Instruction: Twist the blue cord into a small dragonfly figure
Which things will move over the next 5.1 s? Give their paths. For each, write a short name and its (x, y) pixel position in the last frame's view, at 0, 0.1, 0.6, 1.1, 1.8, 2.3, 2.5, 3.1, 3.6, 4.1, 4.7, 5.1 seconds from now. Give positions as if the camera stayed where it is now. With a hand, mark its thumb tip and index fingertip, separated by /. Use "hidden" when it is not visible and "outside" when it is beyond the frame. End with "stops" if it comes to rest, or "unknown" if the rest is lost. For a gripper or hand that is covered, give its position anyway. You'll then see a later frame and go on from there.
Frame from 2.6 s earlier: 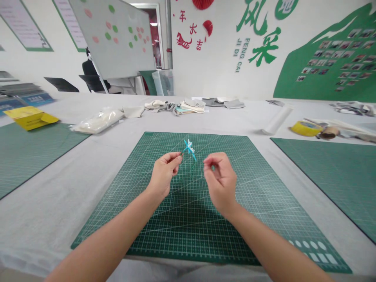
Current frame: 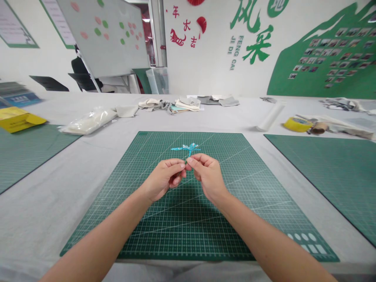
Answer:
blue and white cord figure: (189, 151) (188, 150) (187, 152) (179, 157) (178, 159) (189, 151) (187, 150) (184, 150) (181, 149) (187, 158) (192, 181) (194, 185)
left hand: (187, 165)/(188, 171) (186, 164)/(188, 171) (186, 161)/(186, 172) (183, 160)/(183, 161) (182, 162)/(182, 163) (186, 162)/(183, 170) (184, 161)/(182, 167) (180, 161)/(182, 162) (176, 158)/(177, 159) (179, 168)/(182, 172) (178, 180)/(181, 186) (180, 185)/(183, 191)
right hand: (189, 159)/(188, 162) (188, 159)/(188, 162) (187, 160)/(187, 164) (179, 166)/(180, 171) (178, 169)/(177, 171) (186, 159)/(185, 162) (186, 160)/(183, 163) (186, 165)/(182, 167) (186, 165)/(183, 169) (190, 164)/(186, 167) (191, 163)/(187, 165) (190, 162)/(187, 164)

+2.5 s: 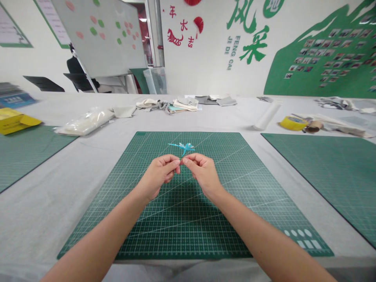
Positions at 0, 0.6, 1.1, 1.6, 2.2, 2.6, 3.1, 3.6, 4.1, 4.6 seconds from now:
blue and white cord figure: (185, 150) (182, 149) (179, 148) (186, 158) (190, 180) (192, 184) (187, 161) (178, 148) (178, 149) (164, 138)
left hand: (182, 161)/(180, 166) (179, 160)/(180, 162) (174, 158)/(175, 159) (177, 167)/(180, 171) (177, 180)/(180, 185) (178, 185)/(181, 190) (176, 169)/(177, 173) (171, 159)/(172, 157) (170, 160)/(172, 157) (160, 150)/(162, 148)
right hand: (184, 159)/(182, 163) (184, 164)/(180, 167) (184, 165)/(181, 169) (188, 163)/(184, 167) (189, 163)/(185, 164) (188, 161)/(185, 164) (185, 165)/(186, 167) (184, 166)/(185, 168) (194, 151)/(187, 164) (199, 168)/(195, 168)

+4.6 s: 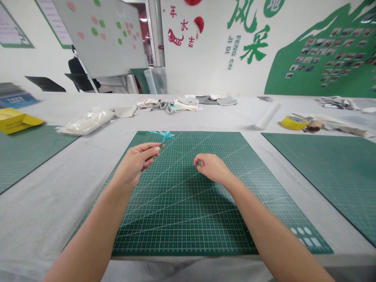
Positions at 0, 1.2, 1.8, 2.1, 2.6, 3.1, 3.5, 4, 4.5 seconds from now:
blue and white cord figure: (165, 137) (182, 149) (184, 156) (185, 165) (192, 181) (195, 184) (185, 155) (176, 147) (180, 150)
left hand: (162, 149)/(163, 147) (176, 159)/(178, 156) (177, 166)/(182, 166) (178, 171)/(184, 172) (178, 183)/(186, 187) (180, 186)/(186, 191) (176, 163)/(178, 166) (171, 157)/(172, 160) (173, 159)/(176, 160)
right hand: (200, 167)/(196, 167) (183, 162)/(180, 167) (188, 164)/(183, 165) (189, 163)/(186, 164) (187, 163)/(184, 165) (188, 163)/(187, 166) (184, 166)/(186, 169) (183, 172)/(183, 175) (180, 176)/(179, 180)

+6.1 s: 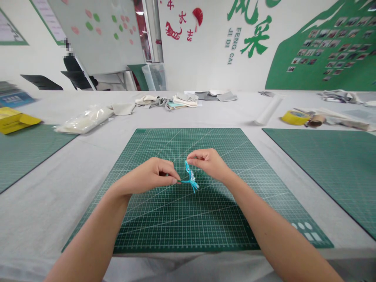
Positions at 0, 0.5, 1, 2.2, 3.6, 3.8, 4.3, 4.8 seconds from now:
blue and white cord figure: (192, 179) (180, 146) (176, 145) (183, 162) (180, 145) (177, 143) (178, 146) (184, 154)
left hand: (177, 181)/(181, 187) (172, 156)/(173, 159) (169, 155)/(171, 156) (176, 170)/(180, 175) (173, 156)/(174, 158) (172, 154)/(172, 157) (171, 157)/(172, 156) (176, 162)/(179, 164)
right hand: (188, 161)/(187, 164) (184, 164)/(184, 167) (181, 167)/(182, 171) (187, 162)/(184, 168) (186, 164)/(186, 168) (183, 168)/(184, 171) (183, 169)/(184, 173) (181, 171)/(180, 175)

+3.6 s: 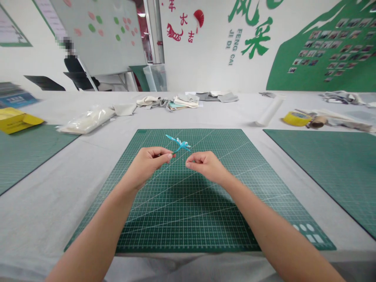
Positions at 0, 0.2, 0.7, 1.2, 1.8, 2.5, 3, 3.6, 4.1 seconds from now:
blue and white cord figure: (182, 146) (178, 144) (179, 146) (185, 155) (193, 180) (194, 185) (184, 152) (179, 145) (185, 154)
left hand: (174, 156)/(175, 158) (173, 155)/(173, 157) (173, 157)/(173, 157) (177, 163)/(180, 164) (179, 180)/(184, 185) (180, 186)/(184, 191) (176, 161)/(176, 165) (172, 156)/(173, 156) (177, 163)/(180, 164)
right hand: (187, 164)/(187, 168) (185, 168)/(185, 172) (184, 170)/(185, 173) (182, 171)/(182, 175) (188, 162)/(187, 167) (188, 162)/(187, 166) (187, 163)/(189, 168) (183, 170)/(184, 175) (181, 169)/(182, 174)

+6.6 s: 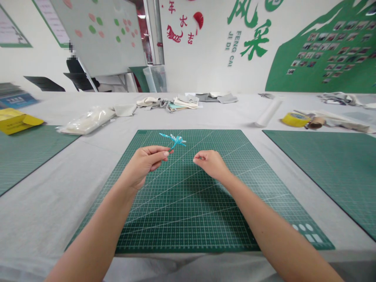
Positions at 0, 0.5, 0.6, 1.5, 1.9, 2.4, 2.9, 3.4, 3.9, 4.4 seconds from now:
blue and white cord figure: (176, 142) (178, 143) (178, 143) (159, 130) (179, 137) (191, 145) (186, 143) (189, 146) (193, 153) (193, 169)
left hand: (171, 153)/(172, 151) (172, 155)/(174, 154) (173, 155)/(175, 154) (155, 144)/(158, 142) (173, 149)/(174, 149) (187, 156)/(189, 155) (183, 154)/(184, 152) (185, 157)/(187, 154) (185, 162)/(190, 162) (186, 173)/(192, 178)
right hand: (195, 159)/(194, 164) (207, 145)/(207, 132) (197, 152)/(193, 141) (222, 154)/(222, 161) (229, 149)/(227, 137) (186, 163)/(182, 153) (206, 157)/(200, 144) (189, 159)/(187, 163) (195, 164)/(187, 165) (196, 162)/(193, 167)

